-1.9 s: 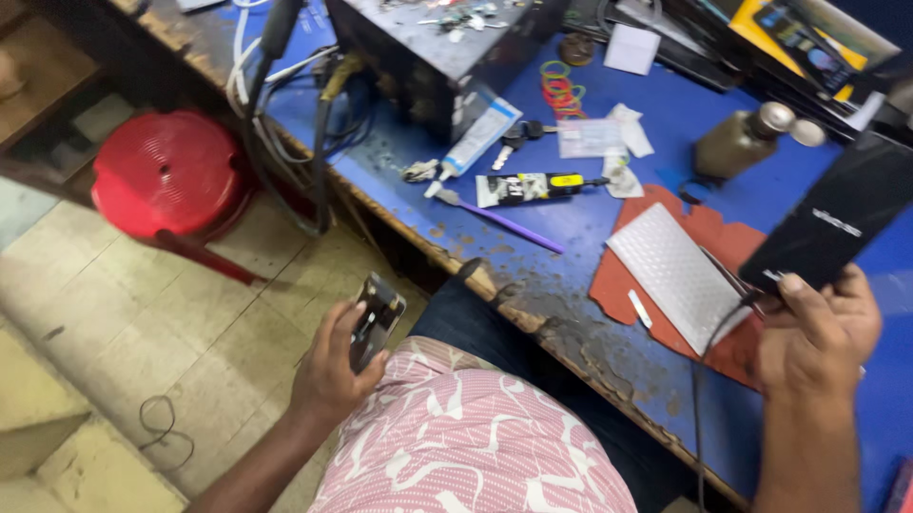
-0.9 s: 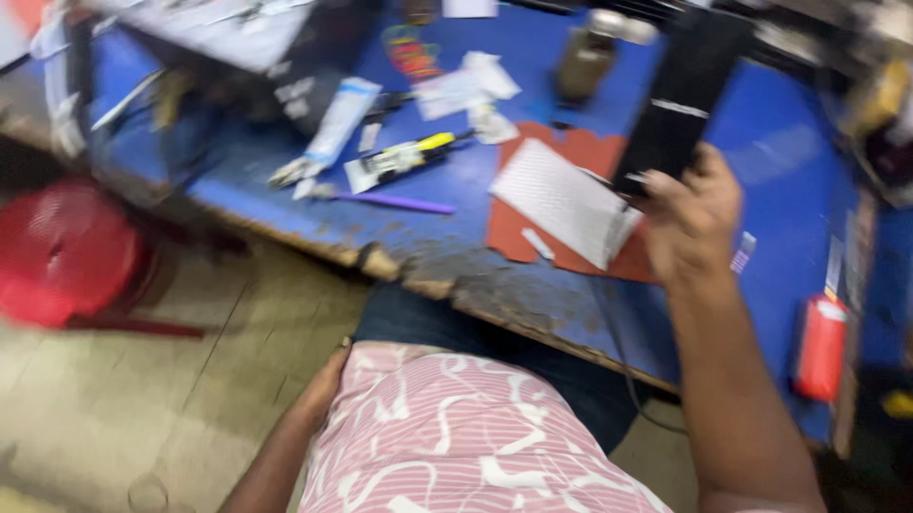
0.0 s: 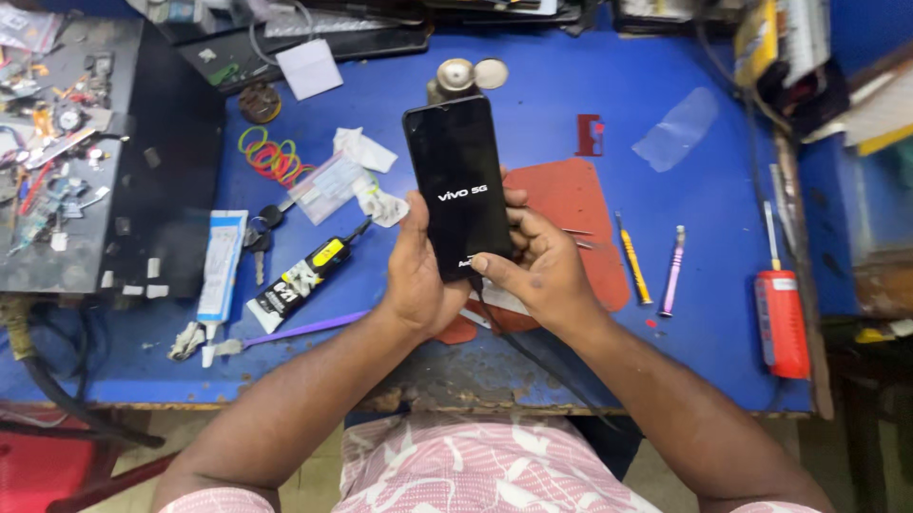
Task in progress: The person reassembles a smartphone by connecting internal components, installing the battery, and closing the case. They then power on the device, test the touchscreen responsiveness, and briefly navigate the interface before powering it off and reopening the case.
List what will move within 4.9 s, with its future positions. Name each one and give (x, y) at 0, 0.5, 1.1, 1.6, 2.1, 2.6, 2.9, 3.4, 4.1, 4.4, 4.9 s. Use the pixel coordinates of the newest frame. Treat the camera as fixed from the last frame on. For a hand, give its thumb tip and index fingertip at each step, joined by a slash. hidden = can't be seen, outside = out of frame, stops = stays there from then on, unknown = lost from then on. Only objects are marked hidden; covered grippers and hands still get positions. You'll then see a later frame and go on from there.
black Vivo smartphone with charging cable: (459, 188) (433, 185) (436, 187) (474, 213) (463, 208) (443, 178) (448, 180) (453, 176) (449, 179) (434, 170) (459, 167)
solvent dispenser bottle with metal cap: (456, 81) (456, 81) (629, 53) (360, 74) (297, 71) stops
white bubble wrap pouch: (499, 296) (499, 296) (499, 296) (499, 296) (499, 296) (499, 296) (499, 296) (499, 296) (534, 201) (629, 185) (654, 185)
left hand: (404, 188)/(495, 173) (385, 189)/(465, 164) (389, 192)/(471, 191) (414, 207)/(505, 213) (404, 200)/(507, 198) (394, 183)/(483, 171) (394, 180)/(491, 169) (403, 171)/(491, 172) (399, 172)/(486, 172) (389, 170)/(473, 161) (410, 167)/(496, 155)
right hand: (482, 262)/(482, 215) (497, 137)/(505, 60) (605, 86)/(638, 19) (368, 102)/(358, 36) (376, 119)/(364, 43) (588, 214)/(588, 201) (520, 276)/(514, 230) (600, 236)/(595, 218) (543, 268)/(551, 180) (614, 241)/(656, 172) (617, 167)/(622, 159)

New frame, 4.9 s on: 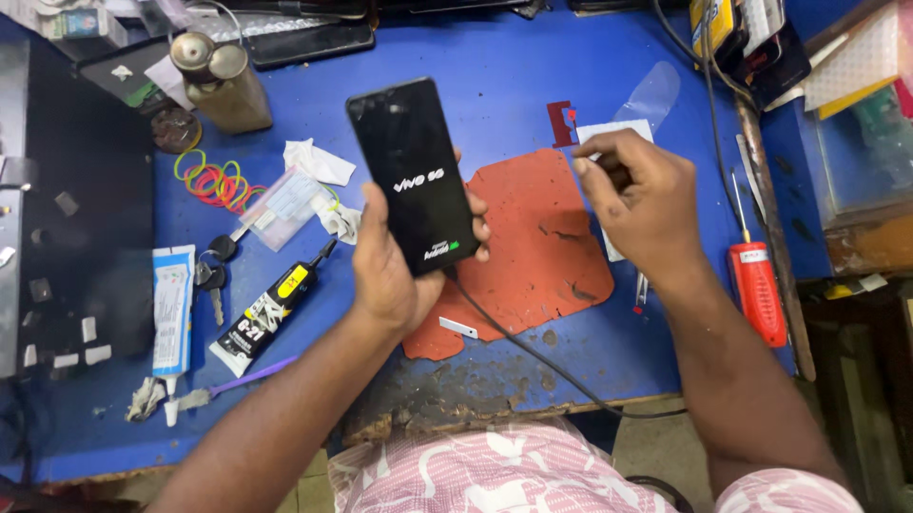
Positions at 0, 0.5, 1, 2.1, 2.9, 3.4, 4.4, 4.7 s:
left hand: (360, 184)/(452, 158) (356, 186)/(447, 174) (351, 186)/(441, 174) (348, 185)/(433, 166) (351, 184)/(440, 178) (352, 184)/(440, 169) (355, 186)/(445, 183) (356, 188)/(447, 182)
right hand: (580, 157)/(583, 148) (513, 163)/(511, 156) (506, 177)/(502, 171) (502, 203)/(495, 188) stops

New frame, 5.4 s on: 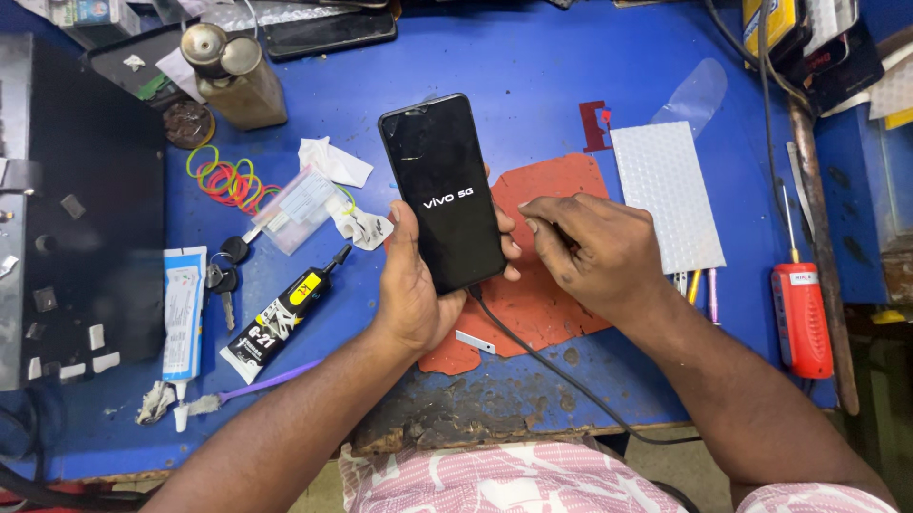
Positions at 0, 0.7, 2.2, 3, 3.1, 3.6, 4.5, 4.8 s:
black Vivo smartphone with charging cable: (444, 195) (443, 195) (446, 195) (434, 188) (436, 187) (459, 184) (476, 169) (486, 164)
small clear zip bag: (297, 209) (297, 209) (297, 209) (297, 209) (297, 209) (297, 209) (313, 71) hidden
left hand: (390, 202)/(485, 203) (389, 204)/(487, 204) (391, 207)/(489, 208) (382, 201)/(486, 203) (383, 202)/(482, 199) (386, 183)/(445, 151) (298, 92)/(280, 85) unknown
right hand: (539, 217)/(534, 206) (539, 217)/(532, 206) (531, 216)/(527, 208) (519, 225)/(505, 213) (511, 233)/(492, 219) (491, 262)/(473, 218) (500, 247)/(487, 215) (507, 243)/(494, 208)

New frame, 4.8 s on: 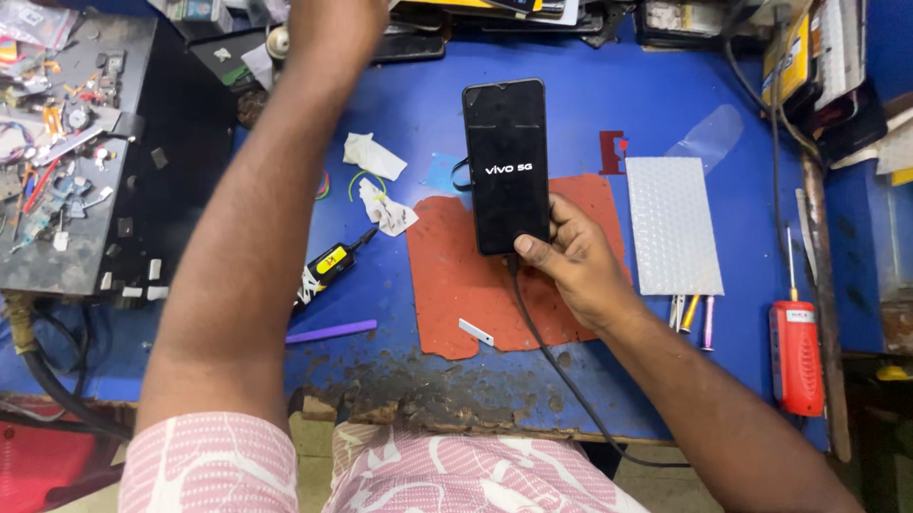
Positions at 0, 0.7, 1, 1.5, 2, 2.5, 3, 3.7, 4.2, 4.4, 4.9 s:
black Vivo smartphone with charging cable: (508, 167) (512, 162) (510, 163) (522, 153) (517, 160) stops
right hand: (519, 238)/(511, 208) (519, 237)/(511, 203) (517, 236)/(511, 203) (530, 234)/(526, 203) (529, 244)/(530, 193) (536, 251)/(533, 194) stops

